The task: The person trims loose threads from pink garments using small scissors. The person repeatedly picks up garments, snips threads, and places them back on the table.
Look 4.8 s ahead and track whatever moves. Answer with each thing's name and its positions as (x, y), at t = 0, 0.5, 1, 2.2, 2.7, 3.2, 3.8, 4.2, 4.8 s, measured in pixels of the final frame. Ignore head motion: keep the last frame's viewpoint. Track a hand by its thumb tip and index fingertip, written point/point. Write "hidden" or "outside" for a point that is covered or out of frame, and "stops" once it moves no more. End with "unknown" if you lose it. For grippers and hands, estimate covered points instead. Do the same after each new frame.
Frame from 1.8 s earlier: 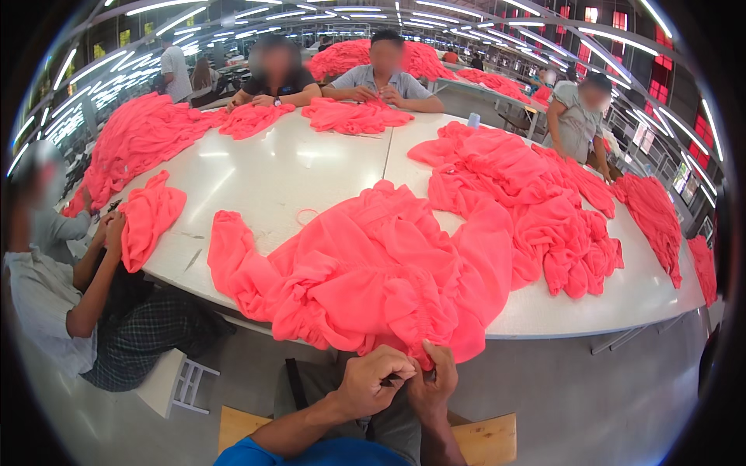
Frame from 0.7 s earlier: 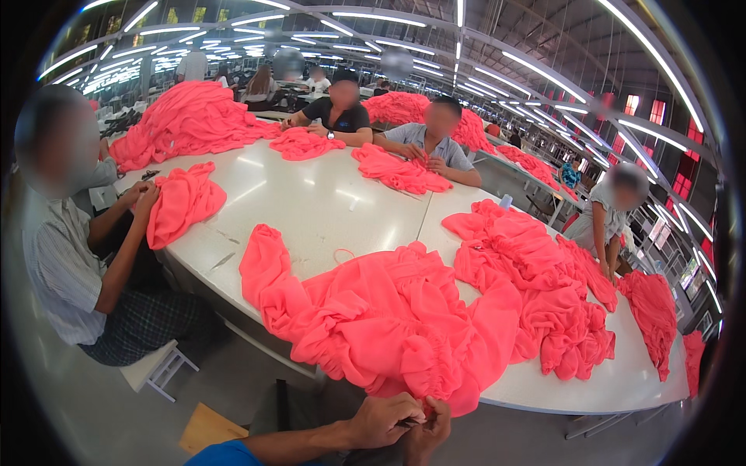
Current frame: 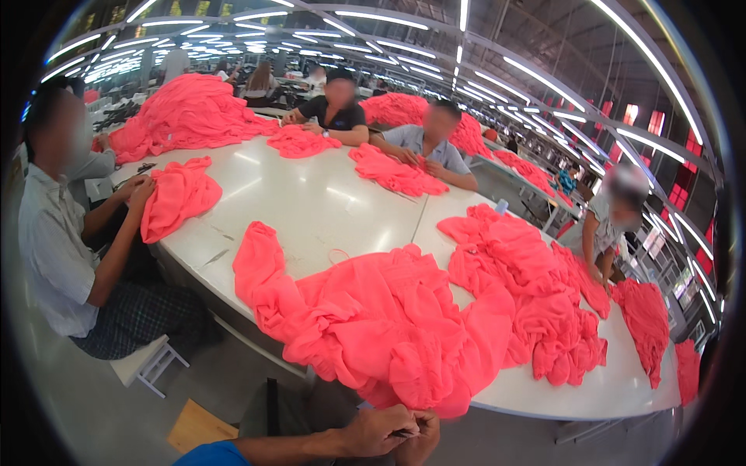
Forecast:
pink long-sleeved garment: (377, 324) (382, 325) (388, 324) (391, 325) (375, 312) (370, 265) (371, 255) stops
small black thread snips with purple ribbon: (399, 435) (364, 418) (388, 411) (370, 393) (352, 344) (370, 277) (389, 275) (396, 298) (388, 282)
left hand: (407, 435)/(412, 429) (380, 425)/(384, 395) (384, 419)/(392, 402) (379, 404)/(384, 384) (369, 348)/(368, 341) (386, 277)/(384, 284) (399, 273)/(403, 274) (411, 302)/(416, 287) (405, 288)/(406, 276)
right hand: (405, 415)/(412, 412) (409, 420)/(413, 420) (406, 424)/(411, 424) (410, 418)/(433, 405) (429, 375)/(456, 357) (421, 299)/(428, 280) (428, 289)/(438, 272) (415, 305)/(422, 286) (426, 295)/(430, 283)

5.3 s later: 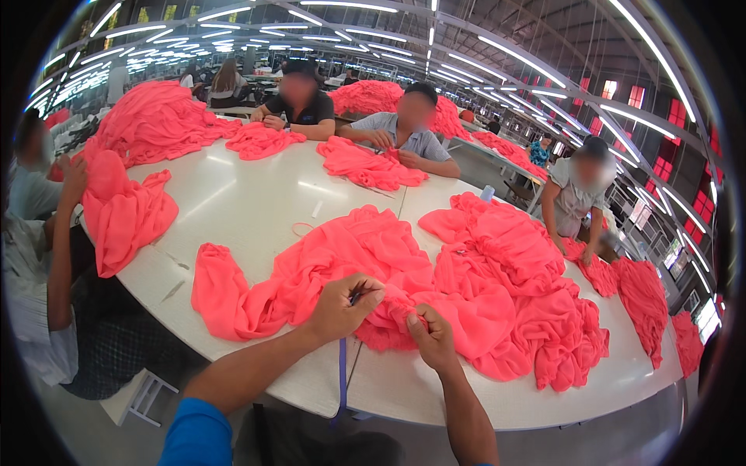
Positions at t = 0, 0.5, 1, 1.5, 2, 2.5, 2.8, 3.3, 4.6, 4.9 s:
pink long-sleeved garment: (356, 266) (359, 267) (365, 267) (363, 270) (360, 269) (358, 270) (359, 269) (361, 271) (369, 271) (370, 273)
small black thread snips with purple ribbon: (357, 294) (359, 300) (363, 311) (368, 317) (368, 315) (368, 317) (368, 313) (373, 315) (378, 324) (379, 320)
left hand: (381, 295)/(379, 291) (383, 301)/(382, 298) (384, 311)/(385, 299) (390, 321)/(393, 308) (393, 326)/(395, 313) (394, 326)/(393, 318) (392, 322)/(392, 316) (393, 323)/(395, 305) (395, 339)/(394, 310) (390, 335)/(388, 315)
right hand: (407, 318)/(405, 320) (401, 325)/(398, 322) (403, 319)/(401, 321) (398, 326)/(396, 327) (397, 326)/(398, 321) (395, 327)/(398, 302) (400, 324)/(403, 310) (403, 319)/(406, 304) (408, 325)/(410, 315) (407, 325)/(410, 314)

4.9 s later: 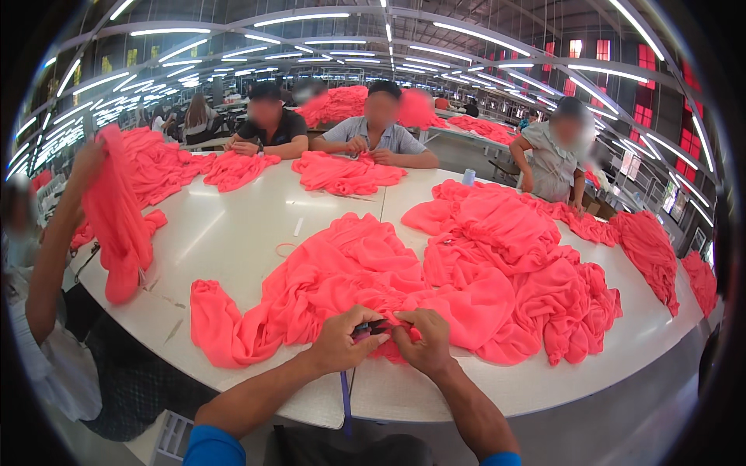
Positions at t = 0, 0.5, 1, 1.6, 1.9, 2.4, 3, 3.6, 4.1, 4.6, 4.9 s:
pink long-sleeved garment: (352, 282) (353, 282) (353, 283) (353, 282) (353, 283) (352, 283) (351, 282) (346, 281) (338, 282) (327, 289) (331, 284)
small black thread snips with purple ribbon: (369, 327) (370, 330) (370, 330) (370, 330) (371, 331) (371, 331) (372, 332) (352, 319) (354, 318) (371, 327) (364, 313)
left hand: (383, 340)/(377, 320) (384, 339)/(377, 323) (382, 337)/(375, 324) (381, 338)/(376, 323) (380, 338)/(377, 324) (381, 338)/(377, 325) (382, 339)/(378, 327) (369, 320)/(367, 307) (368, 316)/(374, 291) (385, 339)/(392, 301) (375, 319)/(375, 287)
right hand: (398, 327)/(399, 316) (397, 328)/(397, 318) (396, 329)/(395, 319) (394, 329)/(396, 318) (392, 330)/(395, 318) (391, 331)/(394, 319) (392, 332)/(395, 320) (411, 322)/(406, 305) (406, 331)/(392, 312) (406, 323)/(405, 310) (445, 301)/(445, 289)

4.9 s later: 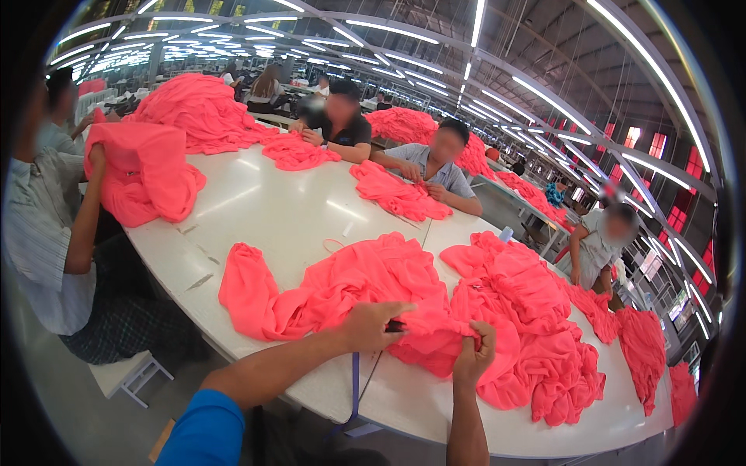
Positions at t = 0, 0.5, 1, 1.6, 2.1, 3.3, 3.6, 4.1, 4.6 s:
pink long-sleeved garment: (373, 291) (387, 298) (391, 300) (389, 300) (389, 300) (388, 300) (389, 299) (387, 301) (377, 353)
small black thread snips with purple ribbon: (395, 326) (377, 299) (376, 303) (365, 284) (364, 287) (362, 284) (361, 292) (364, 299) (322, 399)
left hand: (403, 334)/(412, 306) (381, 304)/(388, 278) (385, 304)/(385, 289) (368, 286)/(369, 267) (368, 296)/(371, 280) (369, 286)/(366, 280) (365, 297)/(360, 292) (363, 307)/(362, 298) (344, 397)/(350, 395)
right hand: (466, 336)/(471, 326) (477, 332)/(480, 320) (473, 332)/(475, 318) (503, 332)/(506, 321) (493, 335)/(496, 325) (432, 338)/(435, 333) (399, 350)/(404, 339) (403, 354)/(409, 346) (390, 442)/(400, 440)

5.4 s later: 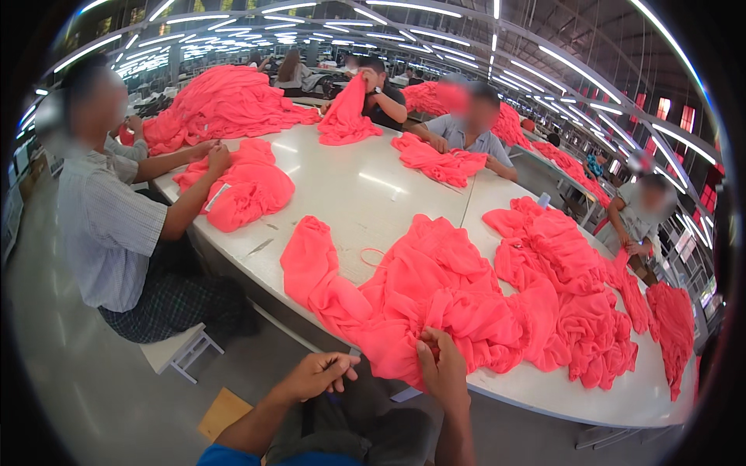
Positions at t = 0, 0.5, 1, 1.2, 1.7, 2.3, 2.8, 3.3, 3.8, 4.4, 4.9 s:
pink long-sleeved garment: (417, 301) (417, 287) (431, 289) (429, 294) stops
small black thread snips with purple ribbon: hidden hidden (353, 423) (360, 406) (378, 380) (374, 385) (370, 397) (376, 406) (390, 404) stops
left hand: (347, 361)/(357, 362) (369, 431)/(378, 429) (368, 427)/(375, 424) (379, 410)/(383, 402) (402, 384)/(398, 366) (399, 390)/(399, 373) (391, 410)/(394, 384) (385, 421)/(395, 396) (400, 416)/(403, 394) (405, 411)/(406, 399) (403, 407)/(405, 402)
right hand: (418, 348)/(429, 333) (460, 261)/(473, 247) (424, 352)/(450, 321) (407, 377)/(435, 338) (405, 393)/(428, 352) (416, 381)/(435, 354) (426, 387)/(432, 371) (422, 391)/(424, 381) (427, 395)/(427, 387) (419, 400)/(421, 391) (419, 399)/(421, 390)

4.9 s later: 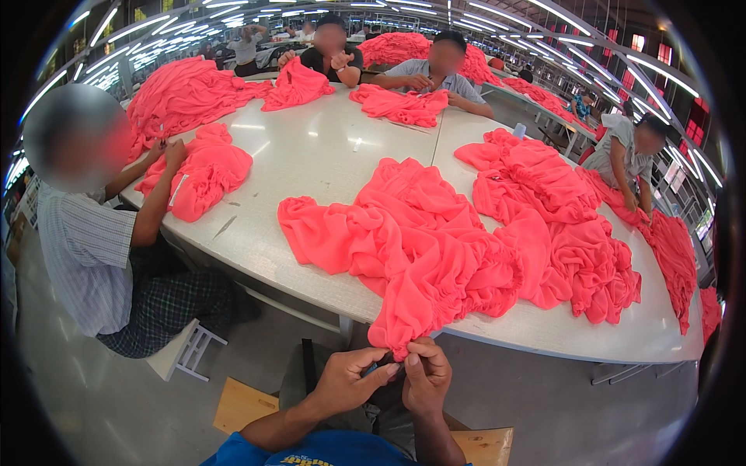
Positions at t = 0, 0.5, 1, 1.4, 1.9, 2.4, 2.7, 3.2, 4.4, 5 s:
small black thread snips with purple ribbon: (378, 366) (368, 368) (369, 364) (368, 366) (371, 375) (372, 353) (370, 350) (366, 343) (356, 357) (358, 353)
left hand: (393, 368)/(395, 361) (385, 371)/(386, 355) (397, 366)/(394, 354) (388, 357)/(387, 350) (393, 371)/(396, 362) (399, 356)/(398, 341) (397, 357)/(392, 349) (394, 345)/(388, 343) (384, 359)/(381, 349) (385, 348)/(383, 350)
right hand: (408, 357)/(408, 347) (417, 352)/(418, 342) (413, 357)/(417, 347) (403, 359)/(405, 351) (421, 349)/(412, 353) (410, 355)/(400, 347) (389, 366)/(388, 353) (397, 368)/(392, 369) (415, 352)/(411, 333) (399, 357)/(397, 345)

